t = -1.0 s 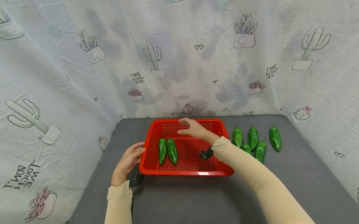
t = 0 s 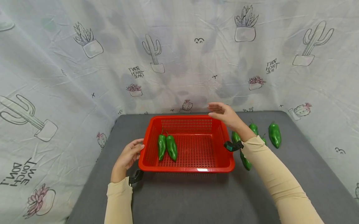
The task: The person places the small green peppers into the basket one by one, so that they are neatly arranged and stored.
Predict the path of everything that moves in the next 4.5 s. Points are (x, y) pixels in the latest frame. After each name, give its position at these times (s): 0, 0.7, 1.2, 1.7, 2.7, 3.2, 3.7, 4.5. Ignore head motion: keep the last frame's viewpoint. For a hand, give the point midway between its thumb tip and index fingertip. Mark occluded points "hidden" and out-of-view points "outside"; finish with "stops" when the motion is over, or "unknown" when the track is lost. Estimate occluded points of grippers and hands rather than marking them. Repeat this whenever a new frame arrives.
right hand: (208, 109) (239, 110) (262, 115) (271, 120) (272, 128) (269, 129) (268, 130) (267, 126)

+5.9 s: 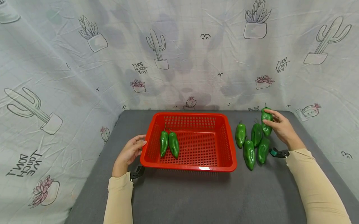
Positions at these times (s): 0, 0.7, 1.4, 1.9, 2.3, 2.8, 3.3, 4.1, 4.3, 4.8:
small green pepper: (267, 121) (255, 117) (242, 116) (232, 117) (226, 117) (225, 120) (222, 120) (209, 121) (206, 122) (197, 126)
right hand: (264, 116) (253, 112) (238, 110) (228, 111) (222, 112) (221, 114) (217, 114) (204, 115) (200, 116) (191, 119)

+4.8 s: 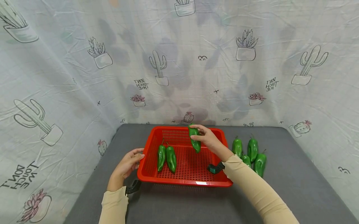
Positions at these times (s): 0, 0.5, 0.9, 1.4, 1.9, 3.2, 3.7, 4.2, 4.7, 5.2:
small green pepper: (195, 138) (185, 143) (182, 146) (181, 151) (180, 154) (180, 159) stops
right hand: (189, 132) (178, 138) (175, 142) (173, 146) (172, 149) (172, 155) (172, 157) (171, 157) (173, 152) (177, 146)

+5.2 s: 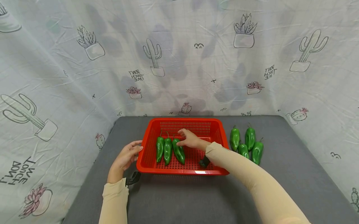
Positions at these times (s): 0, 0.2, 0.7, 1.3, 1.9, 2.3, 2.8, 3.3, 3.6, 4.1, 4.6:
right hand: (175, 138) (178, 135) (183, 128) (193, 118) (216, 112) (235, 116) (255, 127) (262, 140) (261, 144) (257, 148) (254, 150)

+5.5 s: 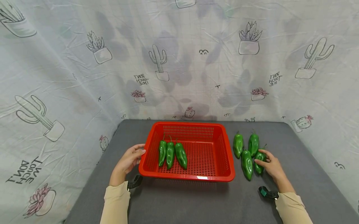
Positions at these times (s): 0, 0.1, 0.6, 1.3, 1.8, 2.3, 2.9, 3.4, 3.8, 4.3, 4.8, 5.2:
small green pepper: (260, 162) (260, 162) (260, 162) (261, 164) (264, 163) (263, 150) (250, 137) (239, 133) (231, 131) (218, 130) (204, 132) (195, 135)
right hand: (257, 156) (257, 156) (258, 156) (258, 158) (262, 156) (261, 144) (247, 131) (236, 128) (226, 127) (213, 124) (198, 128) (189, 132)

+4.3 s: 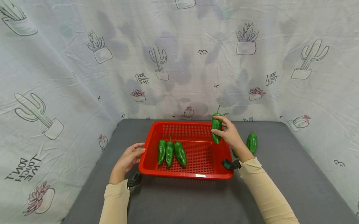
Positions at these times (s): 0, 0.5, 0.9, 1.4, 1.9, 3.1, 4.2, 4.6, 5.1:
small green pepper: (217, 128) (203, 131) (194, 134) (190, 140) (189, 144) (188, 151) stops
right hand: (212, 123) (197, 127) (188, 130) (183, 136) (183, 141) (181, 149) (180, 151) (179, 151) (180, 148)

